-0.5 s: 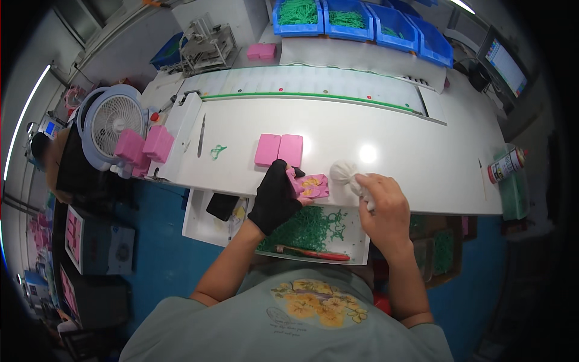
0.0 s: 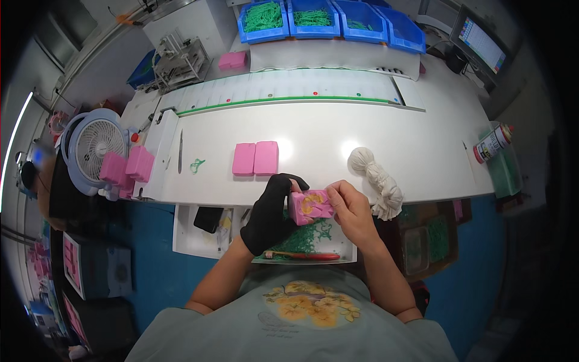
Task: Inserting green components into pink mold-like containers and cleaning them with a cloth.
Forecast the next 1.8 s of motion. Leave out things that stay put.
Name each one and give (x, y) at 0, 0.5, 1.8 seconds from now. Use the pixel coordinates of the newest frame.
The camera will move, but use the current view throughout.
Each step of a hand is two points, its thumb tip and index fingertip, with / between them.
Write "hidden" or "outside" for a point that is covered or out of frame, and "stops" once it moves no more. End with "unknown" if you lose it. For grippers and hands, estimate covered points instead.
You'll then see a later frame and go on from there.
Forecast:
pink mold block: (311, 205) (290, 207) (301, 207)
left hand: (309, 218)/(294, 192) (300, 202)/(284, 194) (304, 203)/(288, 191)
right hand: (327, 193)/(326, 195) (317, 197)/(309, 202) (315, 194)/(312, 190)

